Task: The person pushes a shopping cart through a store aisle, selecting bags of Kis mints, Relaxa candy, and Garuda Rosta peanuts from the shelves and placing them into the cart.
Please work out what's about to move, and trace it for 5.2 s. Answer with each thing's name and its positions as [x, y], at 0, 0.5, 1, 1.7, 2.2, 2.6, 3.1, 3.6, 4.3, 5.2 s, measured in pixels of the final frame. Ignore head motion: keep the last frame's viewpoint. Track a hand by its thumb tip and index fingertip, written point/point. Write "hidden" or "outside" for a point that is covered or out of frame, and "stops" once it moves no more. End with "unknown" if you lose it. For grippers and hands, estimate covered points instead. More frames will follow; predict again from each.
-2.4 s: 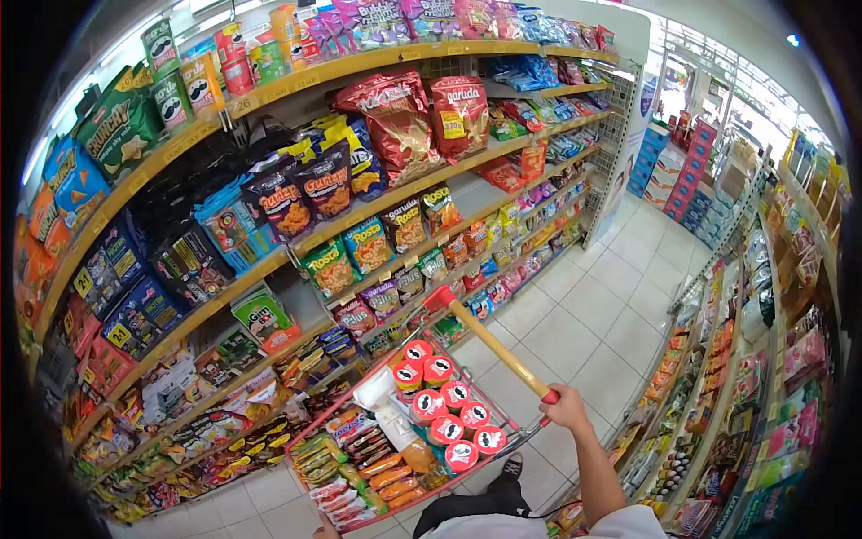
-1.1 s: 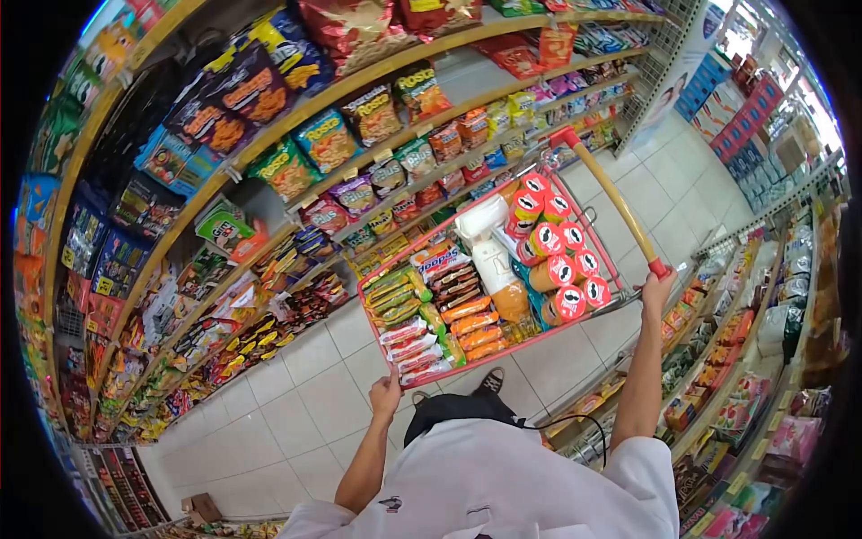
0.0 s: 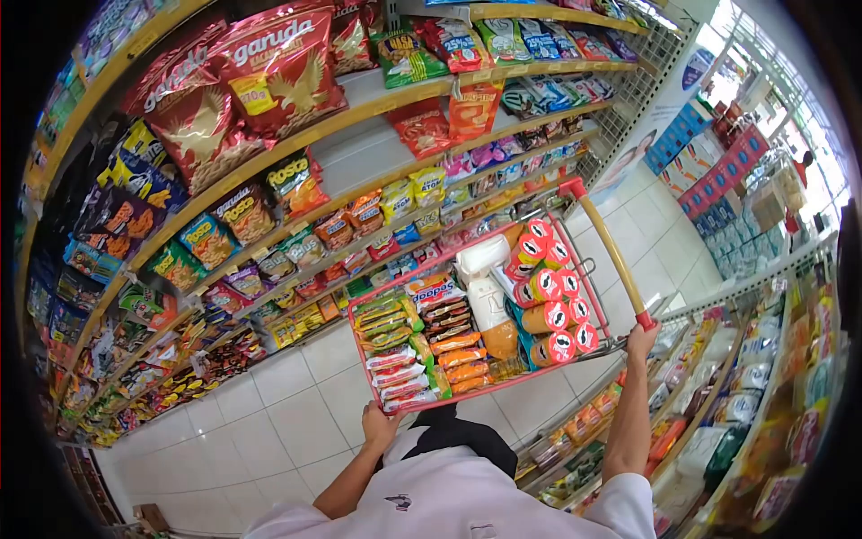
red shopping cart with yellow handle: [477, 313] [532, 269] [585, 230] [591, 194] [586, 183] [592, 184] [586, 188] [581, 190] [584, 188] [587, 188]
blue Kis mint bag: hidden [538, 44] [538, 44] [538, 44] [538, 44] [538, 44] [538, 44] [538, 44] [538, 46] [569, 38]
left hand: [407, 411]/[382, 405] [469, 368]/[440, 362] [528, 323]/[501, 320] [559, 279]/[528, 279] [562, 261]/[531, 263] [563, 259]/[538, 259] [570, 196]/[548, 205] [545, 48]/[519, 40] [535, 40]/[509, 29] [558, 47]/[547, 33]
right hand: [641, 325]/[650, 317] [667, 282]/[674, 276] [681, 234]/[685, 230] [681, 195]/[686, 191] [676, 187]/[681, 183] stops

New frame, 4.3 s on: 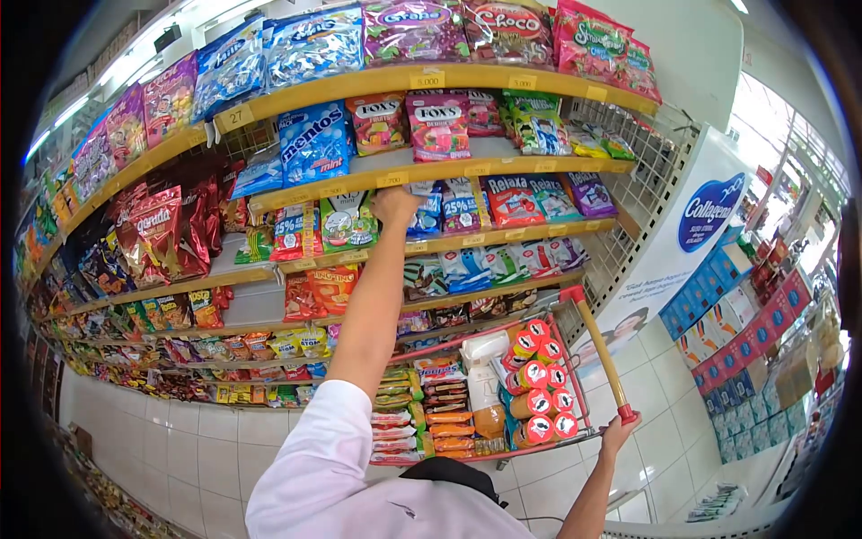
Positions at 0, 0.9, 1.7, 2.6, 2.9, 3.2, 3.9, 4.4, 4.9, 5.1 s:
blue Kis mint bag: [422, 210] [441, 203] [458, 355] [443, 396] [443, 393] [448, 385] [444, 380] stops
left hand: [423, 201]/[392, 184] [433, 216]/[422, 194] [451, 351]/[442, 346] [425, 386]/[432, 389] [423, 379]/[425, 385] [440, 383]/[420, 363] [459, 404]/[461, 374] [427, 227]/[414, 211] [418, 214]/[377, 187] [415, 201]/[397, 196]

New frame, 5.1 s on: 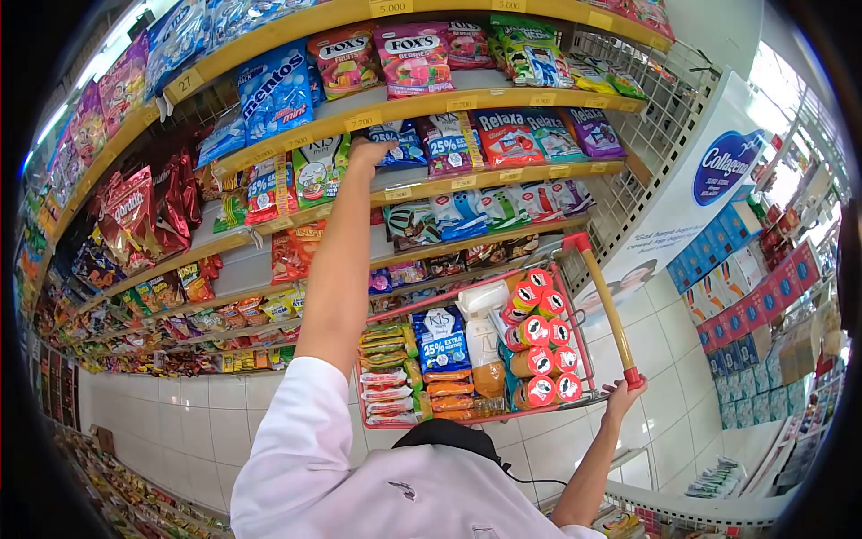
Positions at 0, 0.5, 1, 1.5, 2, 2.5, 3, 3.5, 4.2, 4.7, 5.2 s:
blue Kis mint bag: [400, 144] [386, 146] [385, 256] [449, 384] stops
blue Kis mint bag with yellow tape: hidden hidden [388, 136] [388, 136] [388, 136] [388, 136] [405, 133] [408, 133] [395, 168] [391, 201] [425, 356]
left hand: [397, 143]/[378, 141] [385, 140]/[374, 134] [379, 287]/[363, 261] [449, 401]/[442, 384] [436, 409]/[425, 375] [418, 277]/[412, 266] [395, 128]/[392, 110] [396, 121]/[392, 99] [410, 235]/[391, 201] [410, 281]/[387, 243] [389, 389]/[378, 373]
right hand: [623, 381]/[640, 372] [624, 380]/[640, 372] [634, 376]/[649, 379] [460, 394]/[459, 369] [442, 416]/[432, 370] [446, 403]/[452, 370] [488, 403]/[493, 405] [487, 404]/[492, 407] [487, 405]/[491, 406] [465, 274]/[434, 280] [434, 369]/[430, 355]

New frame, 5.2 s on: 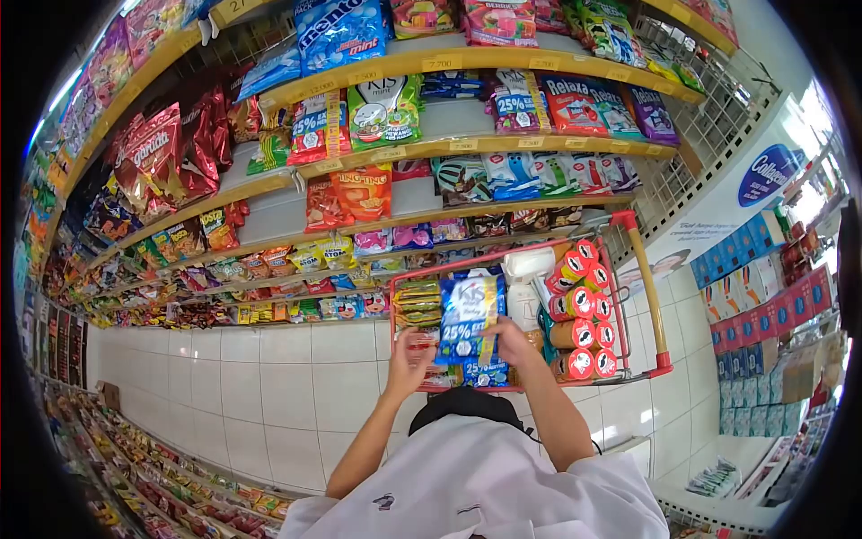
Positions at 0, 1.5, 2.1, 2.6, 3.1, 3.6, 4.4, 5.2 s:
blue Kis mint bag with yellow tape: [470, 318] [432, 295] stops
blue Kis mint bag with yellow tape: [453, 86] [453, 86] hidden hidden [448, 93] [448, 102] [436, 182] [394, 346]
left hand: [432, 350]/[420, 333] [455, 305]/[451, 280] [371, 399]/[367, 391] [378, 451]/[371, 446] [375, 429]/[370, 425] [386, 456]/[373, 459] [382, 305]/[407, 296] [379, 335]/[389, 334]
right hand: [481, 333]/[475, 317] [476, 152]/[478, 149] [439, 87]/[431, 75] [437, 81]/[433, 72] [436, 117]/[437, 119] [448, 134]/[446, 134] [458, 243]/[446, 223] [453, 358]/[455, 343]

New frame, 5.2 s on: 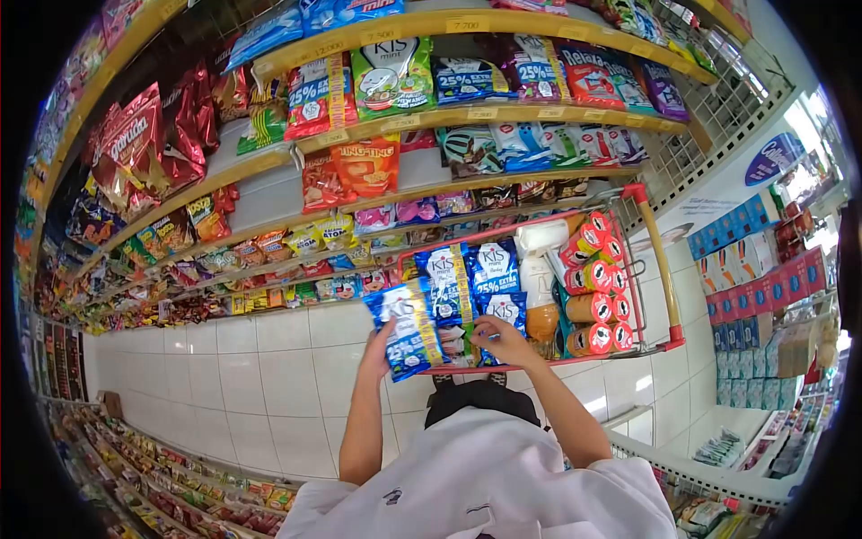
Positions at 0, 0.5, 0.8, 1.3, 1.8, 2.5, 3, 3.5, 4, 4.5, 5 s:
blue Kis mint bag with yellow tape: [408, 329] [450, 331] [449, 327] [450, 327] [450, 324] [451, 332] stops
left hand: [393, 319]/[402, 317] [447, 335]/[424, 301] [475, 346]/[473, 316] [482, 348]/[475, 314] [484, 352]/[475, 313] [407, 358]/[393, 349] [404, 355]/[400, 353] [406, 356]/[404, 359] [413, 358]/[405, 356] [295, 234]/[289, 225] [360, 117]/[351, 94]
right hand: [474, 340]/[475, 323] [474, 340]/[485, 316] [478, 347]/[480, 319] [497, 348]/[495, 336] [507, 351]/[506, 346] [681, 328]/[675, 322] [673, 315]/[677, 315] [671, 314]/[676, 314] [694, 324]/[693, 326] [576, 379]/[580, 381] [521, 420]/[516, 423]

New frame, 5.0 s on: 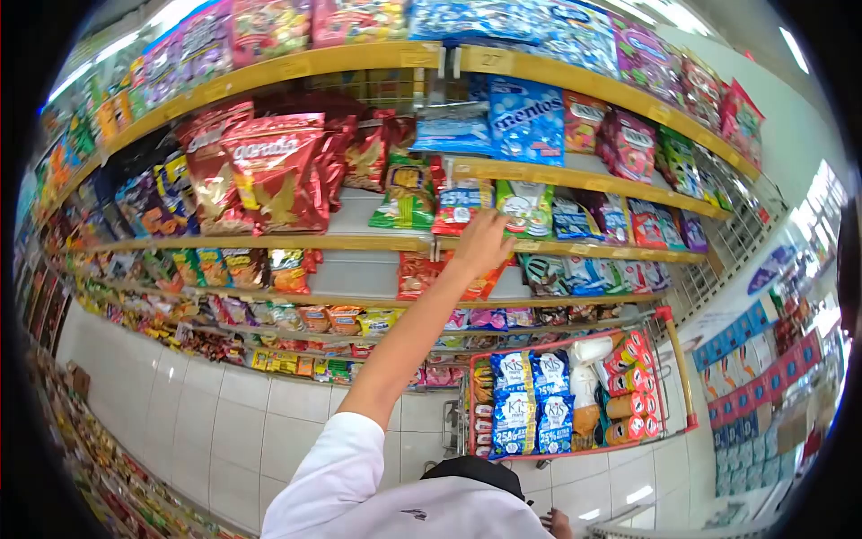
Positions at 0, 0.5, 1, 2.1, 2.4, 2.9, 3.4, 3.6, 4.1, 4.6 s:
purple Kis mint bag with yellow tape: [613, 220] [613, 220] [613, 220] [619, 219] [629, 216] [606, 361] [575, 422] [585, 418] stops
left hand: [512, 236]/[507, 215] [526, 213]/[492, 195] [523, 206]/[494, 184] [625, 220]/[603, 200] [633, 200]/[621, 200] [603, 376]/[599, 362] [580, 431]/[568, 419] [578, 423]/[566, 395] [570, 429]/[560, 413] [501, 456]/[498, 454]
right hand: [552, 505]/[545, 509] [549, 515]/[543, 518] [566, 501]/[560, 503] [574, 508]/[568, 511] [590, 493]/[583, 495] [615, 485]/[608, 488] [611, 471]/[605, 475] [608, 455]/[604, 457] [650, 329]/[645, 325] [590, 222]/[614, 194]

